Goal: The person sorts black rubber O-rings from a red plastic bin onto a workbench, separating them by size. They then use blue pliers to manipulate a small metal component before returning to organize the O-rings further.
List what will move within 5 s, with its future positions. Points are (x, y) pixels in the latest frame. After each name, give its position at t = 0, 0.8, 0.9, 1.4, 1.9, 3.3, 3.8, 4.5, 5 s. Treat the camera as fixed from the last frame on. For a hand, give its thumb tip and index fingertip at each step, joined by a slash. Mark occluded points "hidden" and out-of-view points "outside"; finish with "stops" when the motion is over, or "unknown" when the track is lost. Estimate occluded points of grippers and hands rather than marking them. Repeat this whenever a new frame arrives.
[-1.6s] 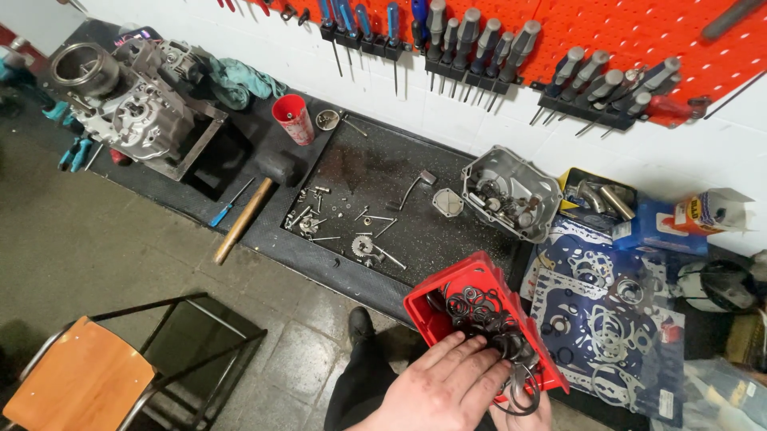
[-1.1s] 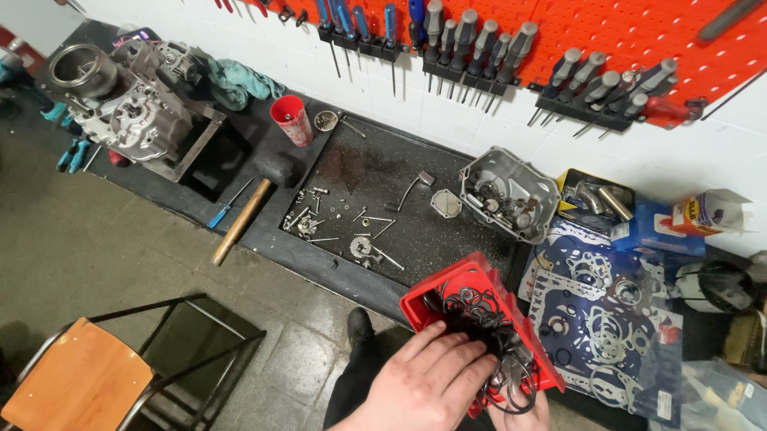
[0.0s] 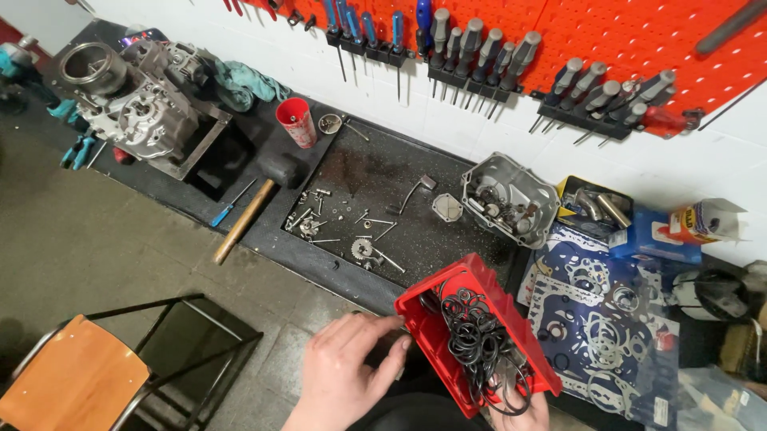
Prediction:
red plastic bin: (475, 332) (472, 328) (471, 327) (437, 338) (421, 339) (491, 302) (509, 316) (512, 340) (520, 347)
bunch of black rubber O-rings: (482, 347) (488, 347) (488, 346) (456, 345) (431, 337) hidden (509, 306) (541, 321) (569, 312)
left hand: (405, 342)/(399, 324) (466, 383)/(457, 353) (466, 384)/(458, 353) (405, 348)/(379, 288) (396, 331)/(396, 314) (474, 307)/(479, 276) (489, 318)/(485, 289) (487, 344)/(479, 314) (487, 356)/(480, 324)
right hand: (508, 383)/(516, 346) (500, 379)/(505, 341) (501, 379)/(504, 339) (481, 362)/(473, 337) (458, 348)/(460, 330) (489, 313)/(523, 286) (511, 322)/(520, 295) (547, 338)/(551, 309) (559, 325)/(554, 313)

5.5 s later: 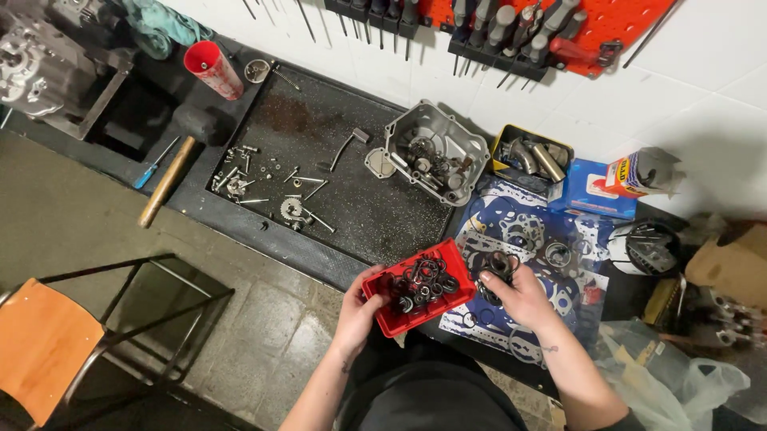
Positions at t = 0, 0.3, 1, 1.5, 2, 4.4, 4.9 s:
red plastic bin: (418, 287) (413, 285) (426, 296) (372, 270) (343, 290) (411, 239) (411, 239)
bunch of black rubber O-rings: (497, 271) (505, 279) (493, 284) (486, 286) (485, 290) (406, 310) (433, 310)
left hand: (384, 299)/(382, 267) (378, 301)/(375, 266) (377, 312)/(376, 268) (338, 295)/(330, 264) (321, 310)/(320, 299) (372, 298)/(382, 290) (411, 309)/(429, 298)
right hand: (484, 276)/(481, 271) (492, 281)/(494, 282) (475, 294)/(471, 282) (476, 293)/(474, 287) (476, 296)/(476, 291) unknown

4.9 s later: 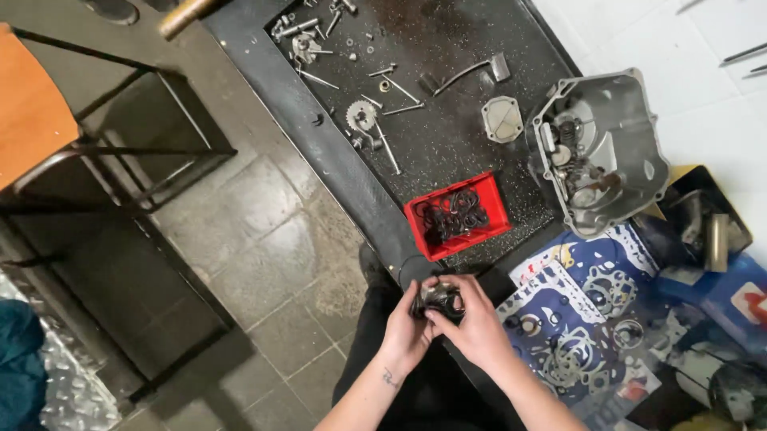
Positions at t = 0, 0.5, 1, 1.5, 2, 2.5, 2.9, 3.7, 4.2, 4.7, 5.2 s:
bunch of black rubber O-rings: (437, 302) (443, 300) (437, 301) (422, 297) (411, 294) (406, 285) (402, 284) (396, 281) (396, 280) (378, 265) (366, 250)
left hand: (413, 285)/(437, 284) (413, 287)/(436, 285) (425, 294)/(423, 281) (412, 284)/(417, 274) (403, 281)/(410, 272) (390, 280)/(398, 269) (381, 278)/(391, 265) (374, 277)/(388, 263) (376, 277)/(392, 263) (368, 260)/(379, 247) (373, 246)/(374, 229)
right hand: (431, 313)/(441, 279) (463, 306)/(461, 283) (489, 310)/(487, 294) (500, 296)/(504, 276) (502, 303)/(504, 290) (454, 308)/(455, 290) (426, 302)/(424, 287) (414, 307)/(412, 291) (423, 299)/(423, 283) (426, 305)/(426, 290) (425, 310)/(424, 295)

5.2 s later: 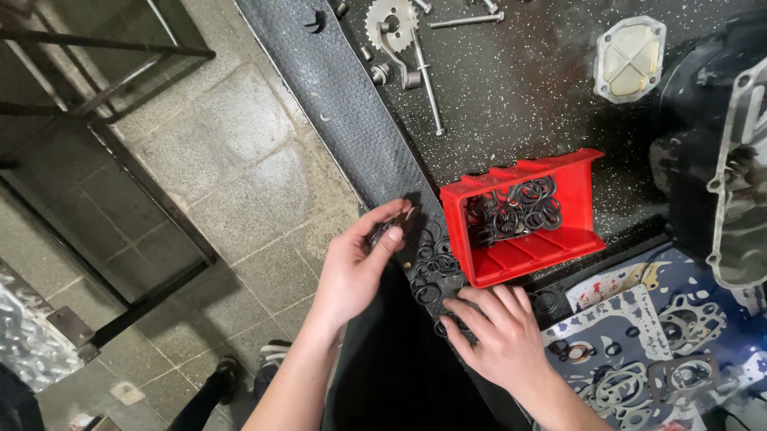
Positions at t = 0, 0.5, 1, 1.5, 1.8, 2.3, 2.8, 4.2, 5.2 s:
bunch of black rubber O-rings: (386, 232) (377, 215) (381, 205) (374, 188) (378, 188) (394, 235) (400, 252) (413, 195) (413, 195)
small dark metal plug: (315, 22) (315, 22) (315, 22) (315, 22) (315, 22) (315, 22) (315, 22) (339, 19) (470, 266)
single black rubber O-ring: hidden hidden hidden hidden hidden hidden (418, 234) (510, 265) (479, 267)
left hand: (396, 231)/(401, 204) (340, 200)/(377, 188) (353, 191)/(384, 176) (347, 181)/(379, 155) (368, 197)/(385, 155) (395, 233)/(405, 194) (406, 256)/(415, 215) (344, 38)/outside (471, 286)/(471, 253)
right hand: (447, 321)/(450, 303) (443, 321)/(446, 301) (445, 323)/(448, 303) (447, 323)/(450, 302) (445, 324)/(448, 303) (419, 282)/(425, 262) (422, 257)/(414, 234) (517, 269)/(527, 260) (486, 279)/(491, 272)

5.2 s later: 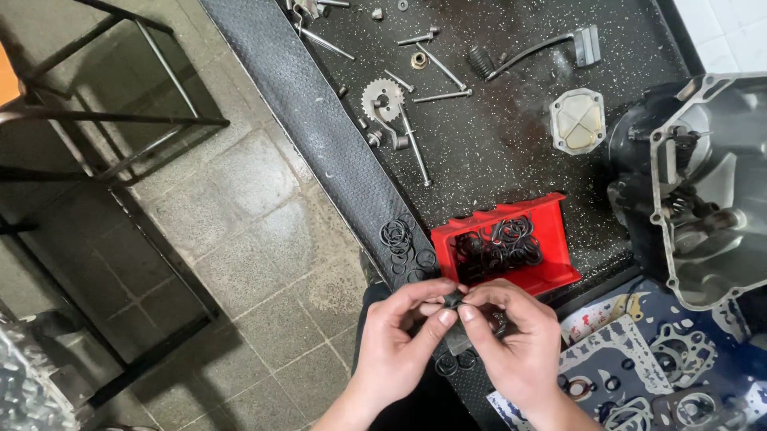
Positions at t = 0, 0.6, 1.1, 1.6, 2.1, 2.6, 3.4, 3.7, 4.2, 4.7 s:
small dark metal plug: (453, 299) (447, 308) (457, 315) (450, 321) (450, 320) (457, 319) (465, 325) (462, 325) (464, 326) (466, 330)
single black rubber O-ring: (459, 298) (451, 305) (459, 314) (451, 320) (453, 318) (458, 318) (465, 324) (462, 324) (464, 325) (466, 330)
left hand: (452, 315)/(450, 285) (447, 321)/(450, 291) (453, 323)/(458, 301) (446, 329)/(453, 309) (445, 328)/(452, 310) (447, 325)/(453, 308) (457, 338)/(457, 320) (459, 337)/(458, 320) (460, 339)/(456, 314) (464, 346)/(457, 324)
right hand: (467, 309)/(471, 301) (462, 317)/(465, 309) (472, 316)/(471, 310) (467, 328)/(470, 323) (462, 328)/(475, 322) (459, 328)/(480, 329) (467, 337)/(480, 309) (464, 335)/(478, 308) (473, 335)/(476, 310) (473, 339)/(488, 324)

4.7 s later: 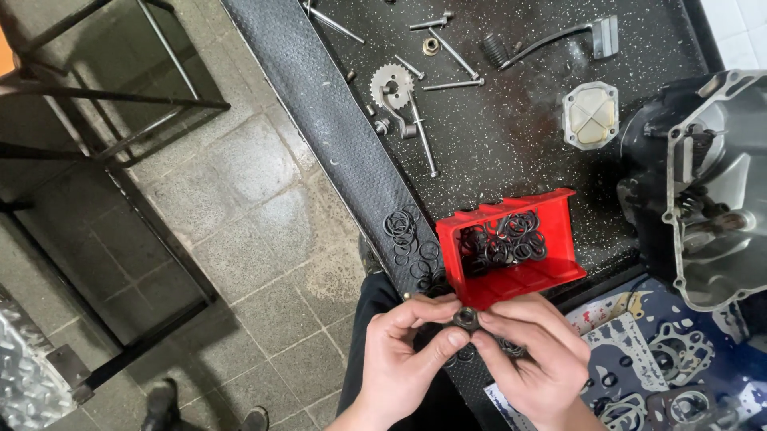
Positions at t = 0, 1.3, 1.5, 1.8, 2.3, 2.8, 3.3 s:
small dark metal plug: (466, 320) (456, 330) (455, 331) (457, 329) (457, 393) (453, 393) (459, 390)
single black rubber O-ring: (466, 320) (456, 332) (455, 332) (457, 331) (457, 393) (453, 393) (459, 390)
left hand: (463, 335)/(457, 314) (446, 341)/(436, 328) (444, 341)/(435, 331) (448, 339)/(438, 331) (456, 407)/(441, 398) (458, 408)/(435, 389) (458, 406)/(438, 390)
right hand: (473, 329)/(488, 314) (462, 335)/(479, 324) (459, 340)/(477, 324) (459, 341)/(477, 329) (465, 401)/(477, 391) (461, 398)/(470, 389) (474, 391)/(470, 382)

